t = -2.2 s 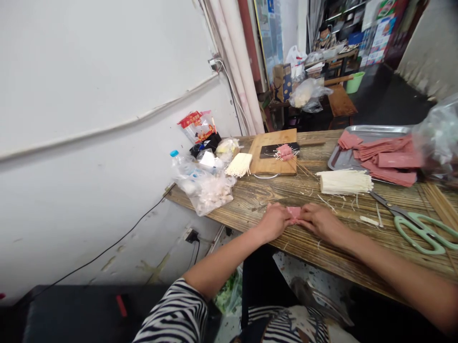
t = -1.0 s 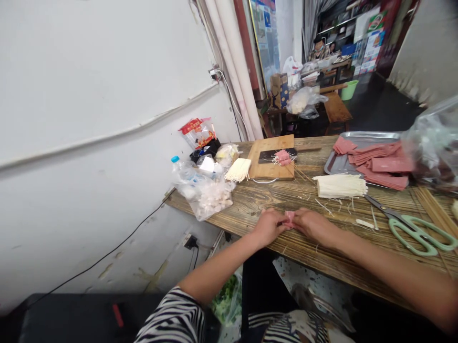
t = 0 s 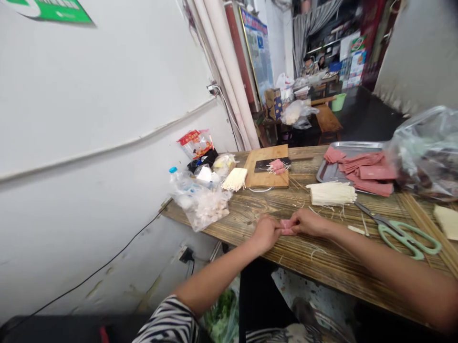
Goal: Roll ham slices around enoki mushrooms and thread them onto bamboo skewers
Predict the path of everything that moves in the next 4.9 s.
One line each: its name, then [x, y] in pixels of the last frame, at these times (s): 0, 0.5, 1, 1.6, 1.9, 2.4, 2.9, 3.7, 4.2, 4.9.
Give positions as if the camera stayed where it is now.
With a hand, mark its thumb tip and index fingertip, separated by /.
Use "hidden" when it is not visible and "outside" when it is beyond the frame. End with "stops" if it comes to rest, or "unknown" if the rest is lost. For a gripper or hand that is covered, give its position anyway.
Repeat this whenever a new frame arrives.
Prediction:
right hand: [284, 233]/[294, 235] [288, 234]/[290, 233] [285, 232]/[292, 231] [290, 235]/[286, 233] [286, 231]/[288, 235] [283, 230]/[286, 233] [286, 227]/[290, 231] [283, 226]/[291, 233] [284, 227]/[288, 231] [288, 227]/[286, 225]

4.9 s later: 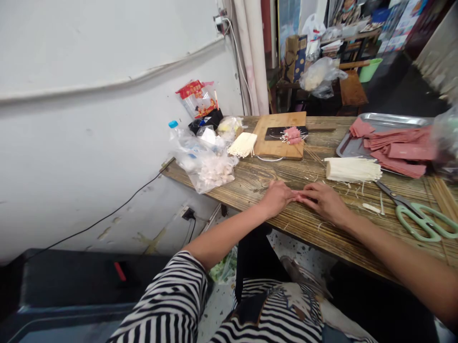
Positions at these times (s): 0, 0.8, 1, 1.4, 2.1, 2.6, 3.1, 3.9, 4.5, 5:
bamboo skewer: hidden hidden hidden hidden hidden hidden hidden outside [327, 230] [322, 226]
left hand: [300, 199]/[298, 199] [297, 198]/[300, 197] [299, 195]/[298, 197] [297, 192]/[297, 192] [298, 194]/[298, 193] [303, 193]/[304, 192] [304, 195]/[307, 193] [305, 195]/[306, 194] [302, 193]/[304, 191] [301, 191]/[304, 190]
right hand: [298, 199]/[295, 197] [297, 195]/[299, 198] [298, 195]/[298, 196] [296, 193]/[297, 197] [296, 193]/[300, 197] [344, 196]/[340, 188] outside outside [352, 280]/[337, 251] [344, 267]/[327, 242]

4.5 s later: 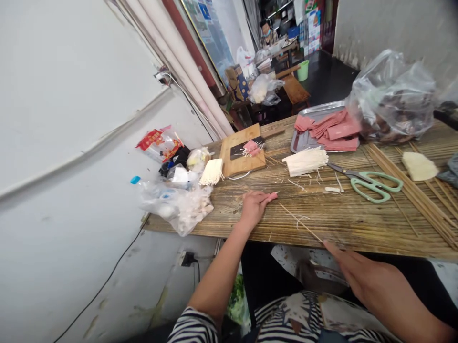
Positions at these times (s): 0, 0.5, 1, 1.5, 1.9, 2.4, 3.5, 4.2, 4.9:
pink ham slice rolled around enoki: [273, 195] [273, 194] [273, 195] [273, 194] [273, 195] [272, 195] [272, 195] [269, 197] [312, 194]
bamboo skewer: [304, 226] [299, 223] [298, 221] [297, 220] [298, 221] [297, 217] [290, 210] [280, 202] [329, 200]
left hand: [273, 198]/[275, 195] [272, 197]/[275, 194] [273, 197]/[276, 195] [273, 197]/[276, 196] [274, 196]/[276, 197] [274, 196]/[276, 197] [274, 196]/[277, 197] [274, 197]/[276, 197] [308, 201]/[311, 195]
right hand: [340, 266]/[318, 243] [330, 255]/[309, 237] [328, 252]/[312, 234] [326, 249]/[311, 232] [326, 245]/[317, 241] [332, 244]/[312, 232] [315, 228]/[301, 223] [299, 216]/[292, 215] [352, 213]/[343, 213]

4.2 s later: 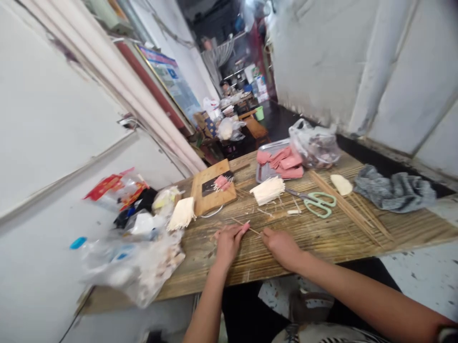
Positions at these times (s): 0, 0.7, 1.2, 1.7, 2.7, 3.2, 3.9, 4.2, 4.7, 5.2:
pink ham slice rolled around enoki: [244, 228] [280, 218] [284, 220] stops
bamboo skewer: [254, 232] [293, 221] [310, 225] stops
pink ham slice: hidden hidden hidden hidden [249, 203] [237, 234] stops
left hand: [248, 227]/[251, 227] [277, 226]/[278, 219] [254, 235]/[252, 228] [249, 235]/[250, 227] [224, 245]/[224, 235] [219, 250]/[220, 238] [226, 248]/[228, 237] [227, 248]/[229, 237] [231, 246]/[233, 235] [258, 208]/[259, 200]
right hand: [273, 242]/[267, 242] [312, 229]/[307, 231] [313, 185]/[311, 187] [299, 170]/[303, 175] [252, 195]/[256, 197] [248, 250]/[249, 251] [264, 200]/[269, 199] [262, 201]/[267, 201] [264, 199]/[267, 201] [262, 184]/[266, 184]

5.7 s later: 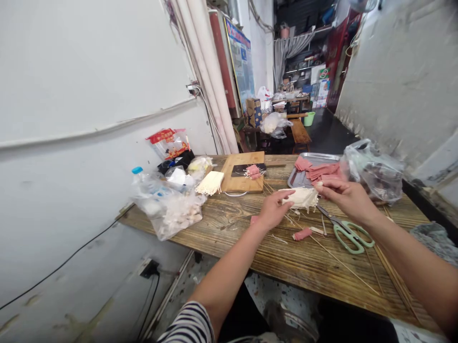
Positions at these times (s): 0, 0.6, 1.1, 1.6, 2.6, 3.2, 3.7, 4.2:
small tuft of enoki mushrooms: [312, 191] [310, 192] [306, 198] [306, 205] [290, 220] [280, 225] [279, 224] [265, 216]
left hand: [293, 202]/[296, 191] [303, 203]/[305, 199] [303, 203]/[304, 203] [302, 209]/[316, 209] [286, 224]/[287, 236] [279, 227]/[278, 236] [275, 220]/[280, 219] [262, 223]/[267, 215]
right hand: [315, 188]/[314, 191] [313, 189]/[311, 192] [309, 202]/[306, 208] [306, 205]/[304, 210] [294, 219]/[294, 216] [283, 226]/[285, 228] [272, 223]/[280, 231] unknown

